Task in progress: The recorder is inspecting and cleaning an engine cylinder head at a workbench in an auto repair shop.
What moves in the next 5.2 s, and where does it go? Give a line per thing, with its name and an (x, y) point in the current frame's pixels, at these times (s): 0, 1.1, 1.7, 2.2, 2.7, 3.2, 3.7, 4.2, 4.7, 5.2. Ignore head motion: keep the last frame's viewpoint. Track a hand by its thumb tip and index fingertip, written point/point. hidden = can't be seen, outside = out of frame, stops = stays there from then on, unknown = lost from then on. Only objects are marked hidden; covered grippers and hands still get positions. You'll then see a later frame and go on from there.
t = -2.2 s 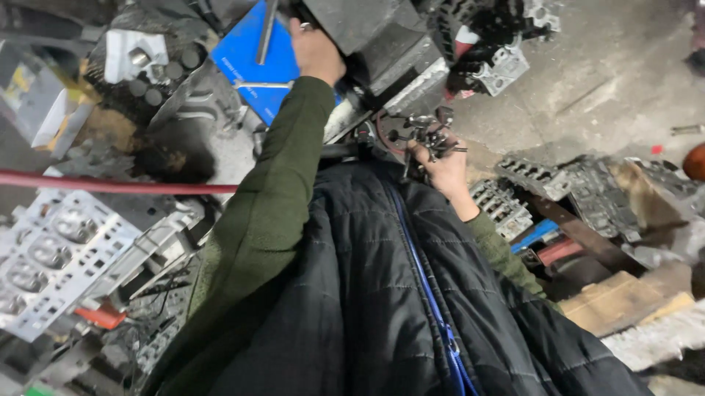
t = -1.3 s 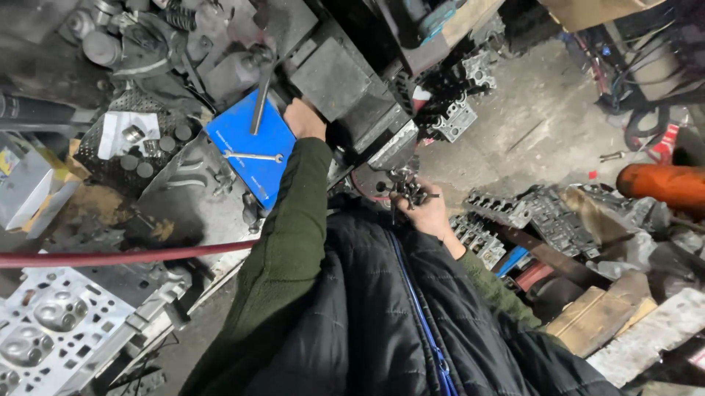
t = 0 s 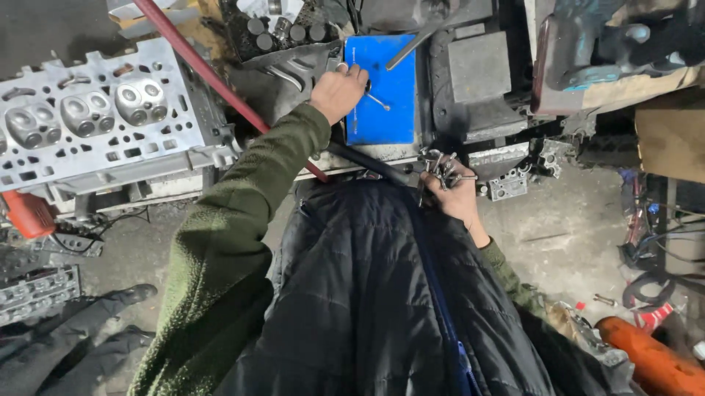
small silver wrench: (369, 95) (354, 105) (344, 103) (346, 92) (371, 61) (414, 53) (378, 69) (349, 82) (363, 81) (360, 74)
bunch of engine valves: (443, 172) (447, 153) (449, 162) (445, 157) (425, 157) (398, 184) (366, 116) (351, 88) (352, 94) (352, 94)
blue cardboard box: (380, 90) (380, 90) (390, 99) (389, 92) (370, 95) (379, 101) (386, 116) (369, 107) stops
left hand: (359, 89)/(357, 81) (360, 110)/(358, 118) (354, 107)/(353, 111) (355, 93)/(353, 106) (383, 77)/(369, 86) (421, 52)/(419, 63) (379, 72)/(380, 80) (347, 92)/(337, 109) (375, 84)/(382, 94) (356, 73)/(363, 71)
right hand: (424, 175)/(428, 166) (431, 162)/(434, 156) (439, 166)/(442, 158) (436, 163)/(438, 158) (421, 171)/(424, 162) (392, 198)/(402, 174) (371, 131)/(376, 103) (363, 131)/(365, 93) (359, 144)/(381, 94) (366, 164)/(380, 115)

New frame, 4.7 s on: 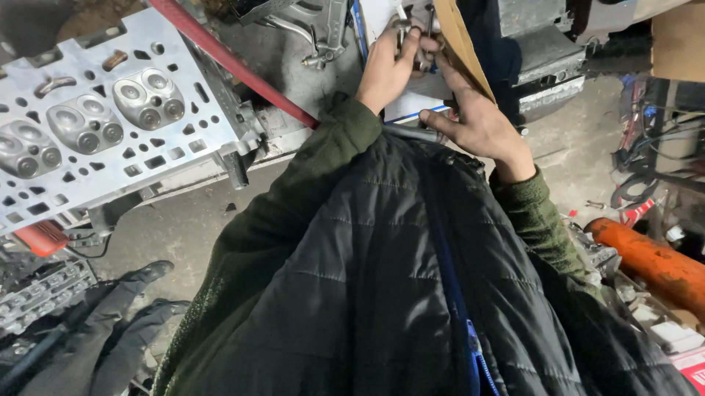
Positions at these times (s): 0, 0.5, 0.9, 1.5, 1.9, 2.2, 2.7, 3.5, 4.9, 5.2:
small silver wrench: (401, 29) (394, 18) (337, 31) (331, 46) (398, 71) (406, 94) (391, 132) hidden hidden (368, 90)
left hand: (419, 32)/(424, 41) (391, 19)/(396, 13) (344, 28)/(348, 17) (321, 34)/(328, 28) (373, 48)/(393, 35) (410, 86)/(407, 85) (385, 114)/(377, 104) (410, 94)/(387, 76) (412, 85)/(410, 76) (372, 90)/(373, 88)
right hand: (421, 116)/(440, 50) (428, 137)/(437, 76) (450, 139)/(444, 115) (380, 108)/(407, 36) (420, 107)/(419, 88) (423, 122)/(424, 116) (443, 133)/(439, 124) (432, 160)/(439, 108) (430, 159)/(430, 116) (434, 155)/(430, 126)

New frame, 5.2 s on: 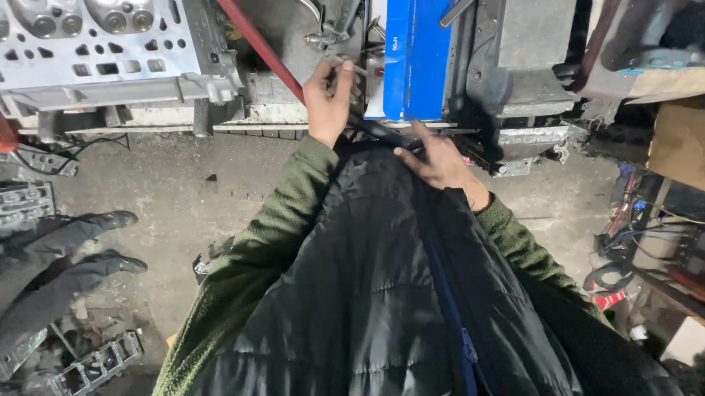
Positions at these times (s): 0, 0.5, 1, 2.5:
small silver wrench: (350, 67) (357, 106) (369, 101) hidden
left hand: (354, 66)/(356, 67) (333, 98)/(344, 97) (362, 99)/(364, 92) (314, 114)/(309, 95)
right hand: (400, 154)/(404, 124) (400, 116)/(393, 129) (405, 113)/(394, 122) outside

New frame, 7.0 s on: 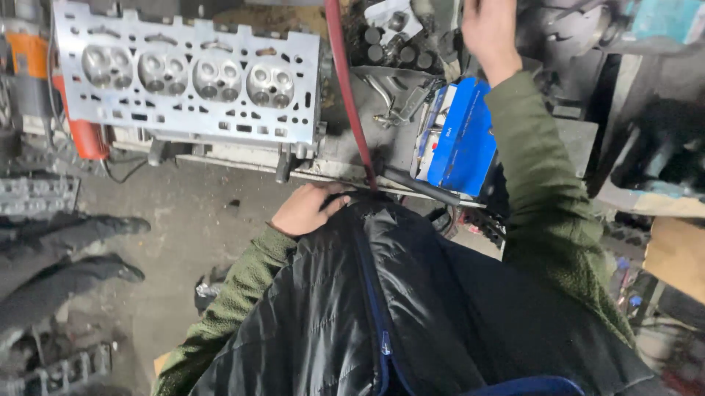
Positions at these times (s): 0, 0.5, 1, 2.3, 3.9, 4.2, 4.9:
dirty grey rag: hidden (393, 155) (340, 184) (326, 64) (249, 61) (236, 70) (205, 91)
left hand: (346, 203)/(348, 190) (359, 155)/(371, 143) (314, 208)/(312, 202) (239, 149)/(236, 118) (84, 143)/(96, 138) (0, 118)/(15, 112) outside

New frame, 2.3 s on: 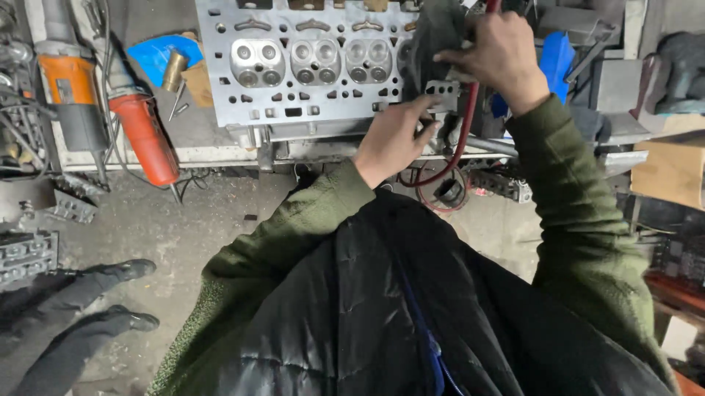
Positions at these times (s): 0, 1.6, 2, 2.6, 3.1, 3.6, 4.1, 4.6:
dirty grey rag: (438, 38) (347, 49) (342, 58) (331, 80) (137, 93) (160, 87) stops
aluminium cylinder head: (331, 64) (331, 64) (331, 64) (331, 64) (331, 64) (337, 64) (317, 49) (298, 48)
left hand: (437, 121)/(435, 91) (294, 143)/(299, 136) (222, 128)/(230, 120) (194, 108)/(194, 100) (150, 103)/(101, 72) (206, 77)/(235, 75) (246, 99)/(255, 88) (271, 108)/(285, 105)
right hand: (443, 59)/(472, 35) (326, 56)/(327, 4) unknown

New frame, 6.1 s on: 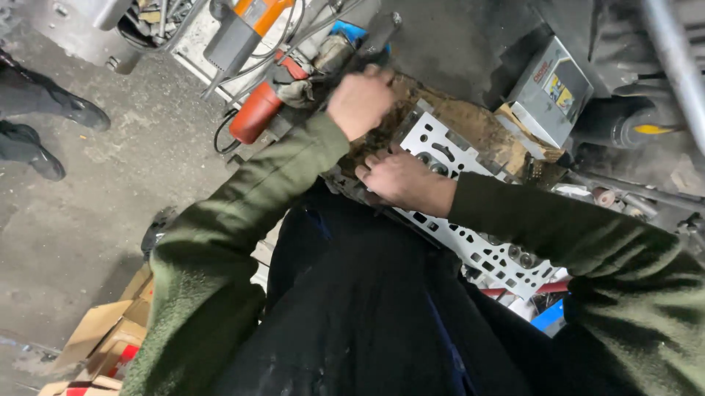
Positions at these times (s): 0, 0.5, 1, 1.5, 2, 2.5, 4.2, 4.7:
aluminium cylinder head: (468, 209) (474, 207) (464, 209) (482, 219) (466, 216) (466, 222) (436, 221) (425, 193)
dark metal support stand: (361, 61) (370, 46) (369, 60) (369, 80) (355, 114) (355, 114) hidden hidden
left hand: (377, 103)/(387, 86) (403, 79)/(401, 82) (400, 46)/(397, 27) (343, 97)/(333, 93) (405, 204)/(405, 176) (408, 246)/(417, 202) unknown
right hand: (373, 201)/(366, 174) (374, 193)/(365, 176) (366, 198)/(361, 175) (472, 235)/(481, 208) (549, 267)/(541, 249) (534, 266)/(522, 247) (519, 274)/(527, 269) (536, 251)/(534, 244)

